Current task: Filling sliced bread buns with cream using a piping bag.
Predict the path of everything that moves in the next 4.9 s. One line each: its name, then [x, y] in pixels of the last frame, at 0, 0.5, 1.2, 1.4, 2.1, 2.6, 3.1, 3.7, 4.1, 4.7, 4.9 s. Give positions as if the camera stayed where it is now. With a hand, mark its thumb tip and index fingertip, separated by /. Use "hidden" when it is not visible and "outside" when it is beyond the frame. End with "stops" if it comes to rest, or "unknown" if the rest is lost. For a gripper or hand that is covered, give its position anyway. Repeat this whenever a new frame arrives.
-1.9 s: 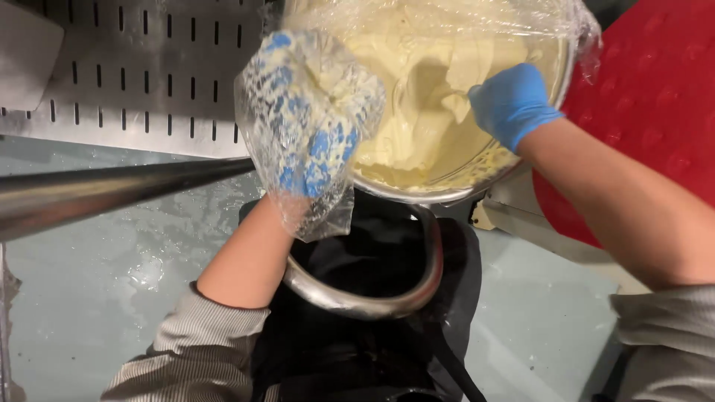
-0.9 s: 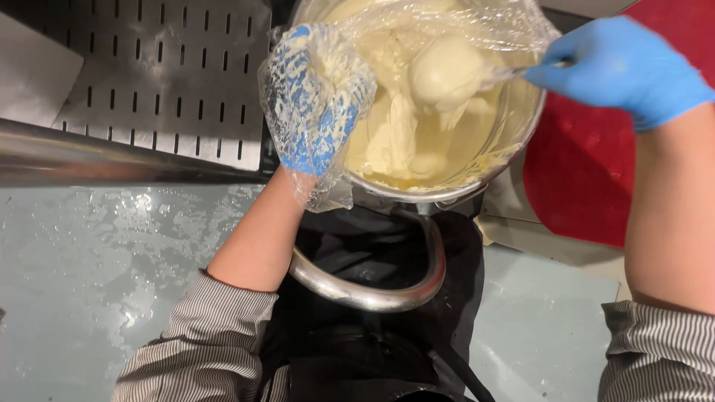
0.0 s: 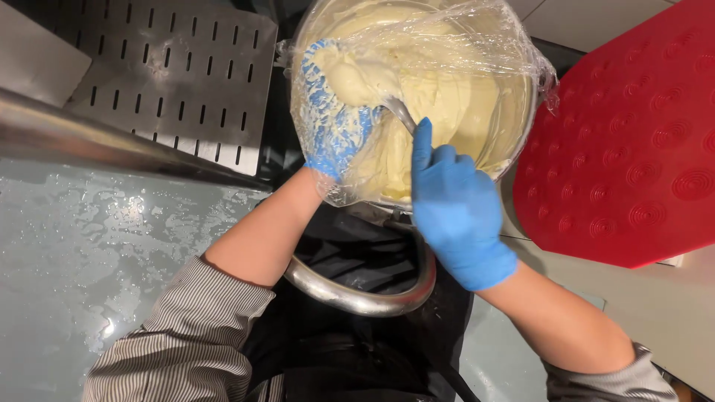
clear piping bag of cream: [344, 112] [333, 109] [338, 112] [343, 107] [351, 110] [363, 101] [365, 105] [397, 124] [439, 112] [455, 103] [446, 102]
metal spoon: [395, 107] [490, 76] [447, 164] [507, 95] [414, 119] [465, 111] hidden hidden hidden hidden hidden
left hand: [380, 119]/[373, 87] [373, 103]/[359, 68] [377, 109]/[366, 73] [386, 111]/[368, 64] [377, 113]/[370, 81] [381, 129]/[370, 83] [399, 145]/[386, 79] [377, 131]/[386, 95] [394, 103]/[409, 76] [400, 105]/[442, 88] [448, 87]/[456, 50]
right hand: [441, 174]/[433, 120] [524, 111]/[521, 113] [473, 161]/[472, 156] [547, 117]/[548, 106] [465, 197]/[446, 146] [503, 128]/[498, 131] [440, 125]/[444, 124] [508, 84]/[503, 95] [522, 117]/[514, 103] [541, 91]/[519, 54] [445, 128]/[450, 82]

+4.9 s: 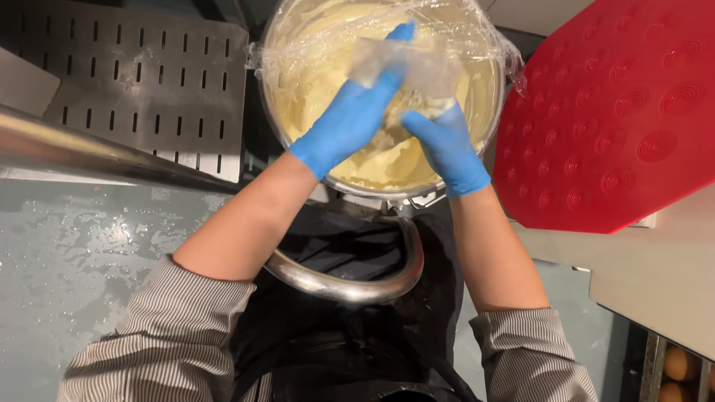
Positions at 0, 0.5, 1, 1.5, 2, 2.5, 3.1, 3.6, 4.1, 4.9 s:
clear piping bag of cream: [408, 95] [414, 123] [503, 138] [527, 184] [629, 174] hidden hidden hidden hidden hidden
left hand: [406, 79]/[410, 44] [454, 121]/[458, 97] [386, 199]/[358, 131] [363, 249]/[345, 197] [338, 231]/[321, 188] unknown
right hand: [410, 120]/[411, 76] [393, 125]/[391, 96] [556, 102]/[520, 131] [610, 170]/[569, 199] outside unknown

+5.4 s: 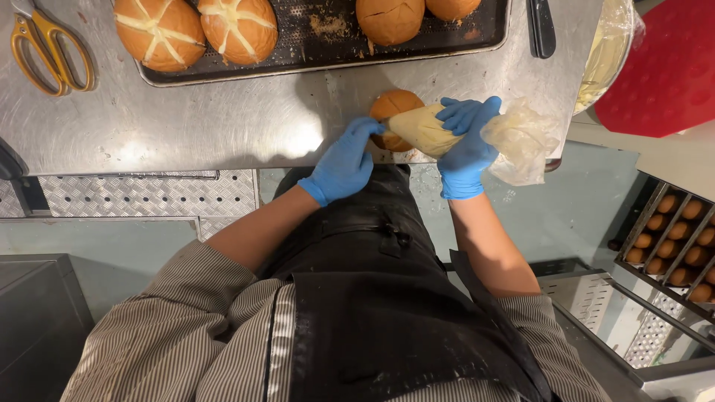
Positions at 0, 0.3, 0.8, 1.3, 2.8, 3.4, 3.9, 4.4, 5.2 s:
clear piping bag of cream: [449, 131] [451, 134] [446, 134] [446, 140] [568, 177] [571, 161] [574, 178] [558, 188] [443, 137]
round sliced bun: [397, 119] [396, 121] [398, 124] [401, 130] [436, 137] [322, 22] [319, 34] stops
round sliced bun: [390, 16] [390, 16] [390, 16] [390, 16] [390, 16] [390, 16] [393, 13] [398, 105] [390, 120]
left hand: [365, 154]/[382, 128] [365, 127]/[389, 108] [362, 121]/[389, 92] [367, 128]/[397, 100] [416, 142]/[411, 126] [296, 37]/[299, 21] [420, 76]/outside [397, 130]/[404, 82] [376, 176]/[374, 137]
right hand: [493, 106]/[468, 124] [494, 120]/[470, 125] [489, 118]/[469, 125] [496, 151]/[467, 135] [632, 188]/[599, 163] [637, 155]/[600, 145] [631, 175]/[596, 163] [608, 184]/[575, 166] [468, 122]/[454, 129]

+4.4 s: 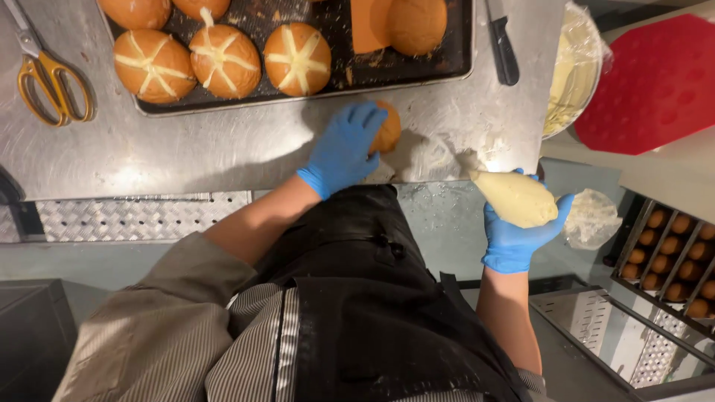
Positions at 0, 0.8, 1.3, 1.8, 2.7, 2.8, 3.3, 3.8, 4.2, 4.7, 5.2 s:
clear piping bag of cream: [527, 201] [413, 155] [405, 154] [408, 152] [415, 155] [413, 157] [420, 161] [434, 171] [425, 170] [515, 182] [577, 158]
round sliced bun: [375, 126] [368, 140] [362, 143] [364, 145] [372, 148] [373, 149] [381, 152] [389, 155] [389, 153] [407, 155] [378, 70]
left hand: [373, 149]/[377, 105] [356, 193]/[353, 156] [330, 163]/[336, 131] [330, 178]/[348, 155] [336, 157]/[357, 141] [337, 167]/[355, 149] [350, 158]/[367, 147] [357, 154]/[384, 141] [350, 173]/[366, 158] [387, 168]/[387, 154] [362, 94]/[361, 66]
right hand: [572, 196]/[541, 180] [434, 141]/[423, 147] [424, 138]/[417, 153] [428, 135]/[421, 151] [435, 142]/[424, 148] [435, 143]/[423, 150] [439, 155]/[429, 164] [451, 162]/[438, 163] [448, 163]/[437, 169] [569, 184]/[530, 169] [628, 141]/[587, 138]

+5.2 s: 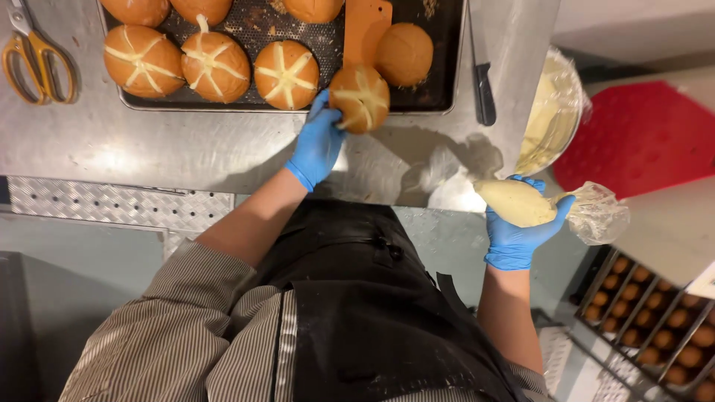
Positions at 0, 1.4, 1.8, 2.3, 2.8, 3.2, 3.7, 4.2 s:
clear piping bag of cream: [531, 205] [529, 189] [461, 188] [421, 188] [405, 184] [411, 183] stops
round sliced bun: [359, 98] [371, 86] stops
round sliced bun: [404, 54] [382, 168] [379, 166] [375, 169] [371, 169] [372, 172] [373, 175] [374, 177]
left hand: [341, 118]/[343, 92] [379, 196]/[395, 155] [368, 209]/[372, 173] [360, 216]/[366, 179] [345, 171]/[363, 146] [337, 194]/[358, 176] [340, 182]/[362, 170] [353, 175]/[377, 161]
right hand: [576, 197]/[540, 188] [572, 174]/[537, 172] [513, 178]/[478, 179] [449, 176]/[429, 182] [437, 177]/[413, 189] [442, 176]/[420, 187] [441, 173]/[423, 185] [433, 179]/[419, 188]

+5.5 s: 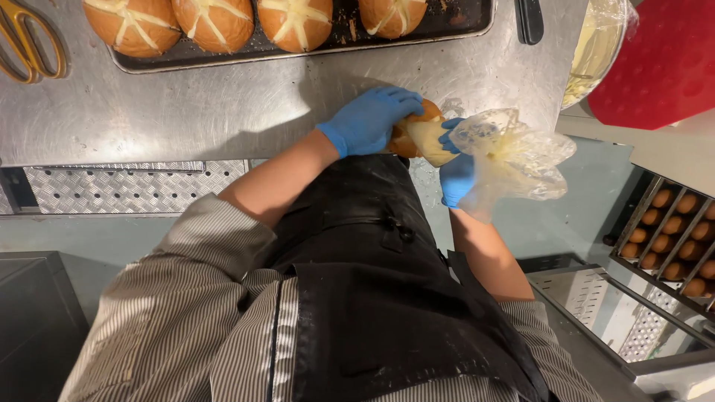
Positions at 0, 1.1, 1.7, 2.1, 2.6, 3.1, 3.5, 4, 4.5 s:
clear piping bag of cream: [452, 143] [593, 147] [638, 106] [586, 111] [522, 153] [467, 138] [427, 134] [385, 143] [388, 140]
round sliced bun: [414, 126] [453, 111] [465, 6] stops
round sliced bun: hidden hidden hidden outside [322, 83] [351, 124] [352, 123] [346, 126] [346, 129]
left hand: [388, 127]/[419, 108] [434, 123]/[433, 98] [439, 57]/[442, 52] outside [308, 104]/[329, 43] [343, 176]/[344, 137] [341, 183]/[346, 144] [324, 181]/[331, 152] [317, 153]/[334, 129]
right hand: [463, 132]/[451, 127] [643, 135]/[610, 133] [702, 86]/[658, 88] [641, 94]/[595, 81] [572, 141]/[533, 132] [504, 126]/[481, 119] [443, 126]/[441, 121] [395, 123]/[382, 133] [403, 120]/[391, 138]

